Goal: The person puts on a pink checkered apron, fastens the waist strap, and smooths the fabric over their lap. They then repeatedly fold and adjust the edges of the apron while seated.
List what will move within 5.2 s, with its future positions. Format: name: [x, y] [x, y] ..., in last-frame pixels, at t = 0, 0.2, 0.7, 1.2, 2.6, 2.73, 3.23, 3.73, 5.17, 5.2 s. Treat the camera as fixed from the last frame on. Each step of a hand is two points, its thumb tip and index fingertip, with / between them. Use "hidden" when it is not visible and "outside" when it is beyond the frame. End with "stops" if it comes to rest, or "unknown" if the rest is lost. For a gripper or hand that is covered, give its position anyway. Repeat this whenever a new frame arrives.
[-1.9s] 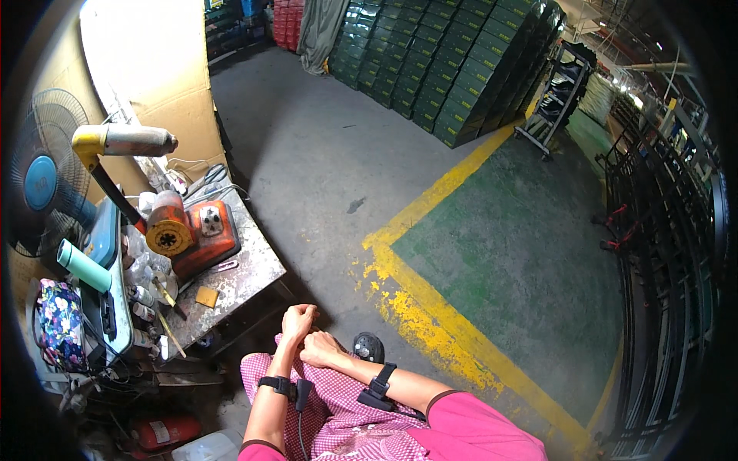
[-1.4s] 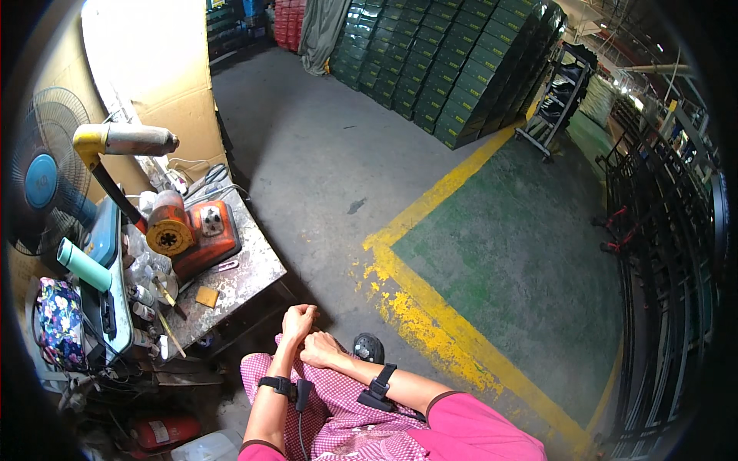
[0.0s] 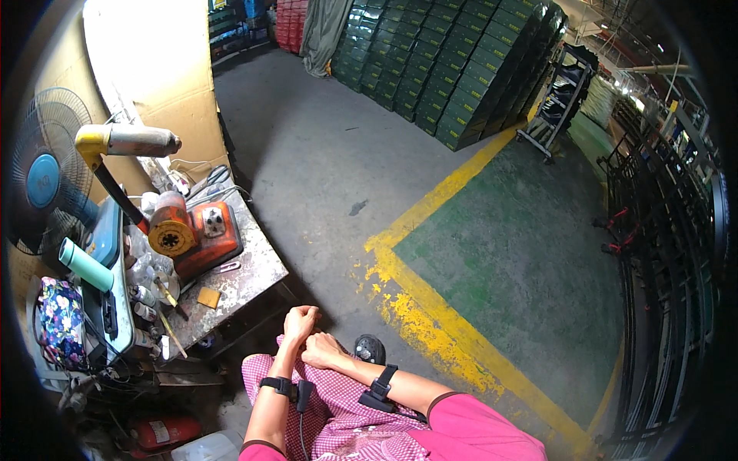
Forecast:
left hand: [314, 308]/[316, 311] [314, 308]/[315, 311] [314, 308]/[316, 312] [314, 308]/[316, 312] [328, 319]/[324, 322] [332, 325]/[327, 328] [332, 315]/[324, 320] [330, 315]/[327, 316] unknown
right hand: [305, 352]/[312, 349] [304, 351]/[311, 349] [304, 351]/[311, 349] [304, 350]/[312, 349] [306, 349]/[316, 346] [306, 346]/[315, 344] [308, 345]/[315, 341] [306, 347]/[314, 343] [295, 348]/[296, 333] [294, 348]/[296, 333]

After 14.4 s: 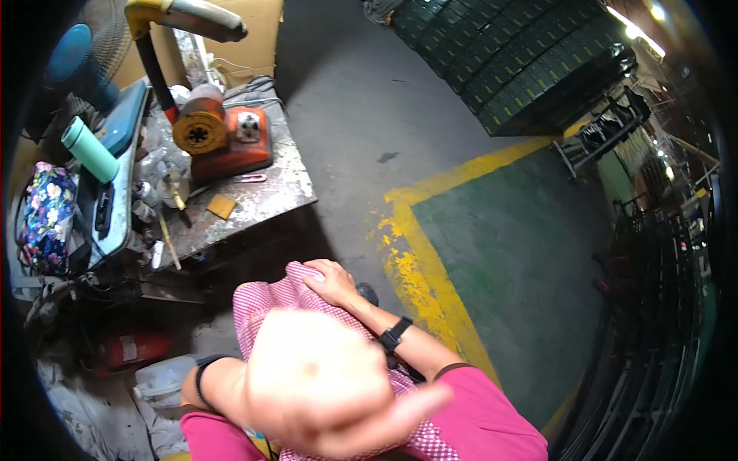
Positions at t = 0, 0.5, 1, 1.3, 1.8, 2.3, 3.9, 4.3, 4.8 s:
left hand: [410, 388]/[340, 402] [586, 422]/[535, 432] [574, 374]/[579, 328] [511, 435]/[548, 439] [326, 266]/[336, 255] [349, 274]/[354, 255] [349, 373]/[357, 348] [312, 392]/[300, 399] outside

